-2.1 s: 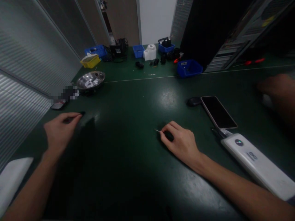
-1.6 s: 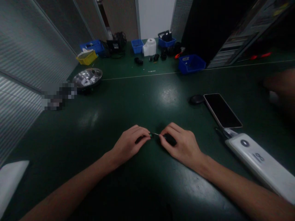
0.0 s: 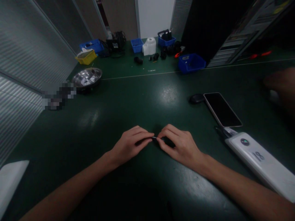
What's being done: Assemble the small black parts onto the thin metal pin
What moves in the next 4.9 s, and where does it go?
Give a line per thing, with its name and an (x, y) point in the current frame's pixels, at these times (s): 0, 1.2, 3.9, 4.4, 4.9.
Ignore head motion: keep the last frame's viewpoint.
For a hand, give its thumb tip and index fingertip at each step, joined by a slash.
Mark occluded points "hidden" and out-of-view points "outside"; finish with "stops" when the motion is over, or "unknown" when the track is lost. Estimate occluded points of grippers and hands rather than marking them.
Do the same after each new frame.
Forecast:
small black plastic part: (145, 139) (140, 130) hidden hidden hidden
left hand: (150, 141)/(155, 135) (139, 133)/(144, 127) (145, 142)/(150, 139) (150, 143)/(154, 138) (149, 144)/(155, 139)

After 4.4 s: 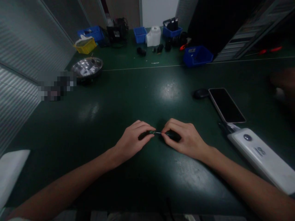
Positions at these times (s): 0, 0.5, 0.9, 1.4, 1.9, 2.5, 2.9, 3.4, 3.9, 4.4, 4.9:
black-handled tool with thin metal pin: (171, 135) (173, 135) (170, 138) (170, 138) (173, 134) (176, 130) (177, 130) (177, 130) (177, 130) (176, 130) (176, 132)
small black plastic part: (147, 133) (148, 134) (148, 136) (148, 137) (148, 138) (115, 119) (97, 109) (51, 113) hidden hidden hidden
small black plastic part: hidden hidden hidden hidden hidden hidden hidden hidden hidden (59, 109) (149, 130)
left hand: (153, 136)/(157, 131) (153, 137)/(158, 132) (154, 137)/(160, 133) (154, 139)/(160, 134) (152, 138)/(161, 128) (156, 139)/(163, 134) (100, 113)/(101, 105) (58, 113)/(55, 111) (58, 113)/(57, 110) (70, 109)/(66, 108) (157, 134)/(157, 134)
right hand: (165, 134)/(164, 134) (166, 135)/(166, 136) (164, 139)/(163, 138) (164, 140)/(163, 138) (167, 134)/(167, 134) (170, 128)/(171, 128) (170, 128)/(171, 129) (170, 128)/(171, 129) (170, 129)/(171, 129) (170, 129)/(171, 129) (169, 131)/(170, 133)

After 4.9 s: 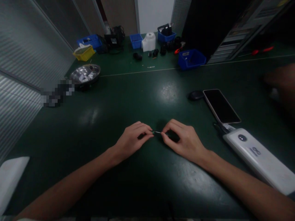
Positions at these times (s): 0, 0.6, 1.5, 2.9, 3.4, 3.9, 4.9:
black-handled tool with thin metal pin: (171, 135) (171, 137) (171, 135) (175, 129) stops
small black plastic part: (145, 134) (146, 134) (150, 135) (54, 117) (53, 118) hidden hidden
left hand: (153, 137)/(153, 137) (151, 136)/(155, 132) (153, 139)/(160, 130) (64, 116)/(58, 111) (57, 118)/(56, 116) (57, 119)/(53, 116) (85, 115)/(82, 110)
right hand: (164, 134)/(165, 135) (164, 136)/(165, 136) (164, 134)/(164, 134) (169, 127)/(170, 128) stops

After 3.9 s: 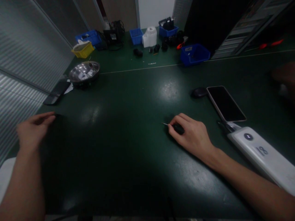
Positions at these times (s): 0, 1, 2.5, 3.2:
black-handled tool with thin metal pin: (177, 128) (176, 128) (171, 135) (174, 129)
small black plastic part: hidden (77, 112) (151, 134) (153, 135)
left hand: (56, 118)/(52, 114) (85, 114)/(81, 109) (155, 136)/(161, 131) (158, 138)/(164, 133)
right hand: (170, 126)/(172, 127) (170, 126)/(171, 127) (164, 135)/(164, 134) (169, 127)/(170, 127)

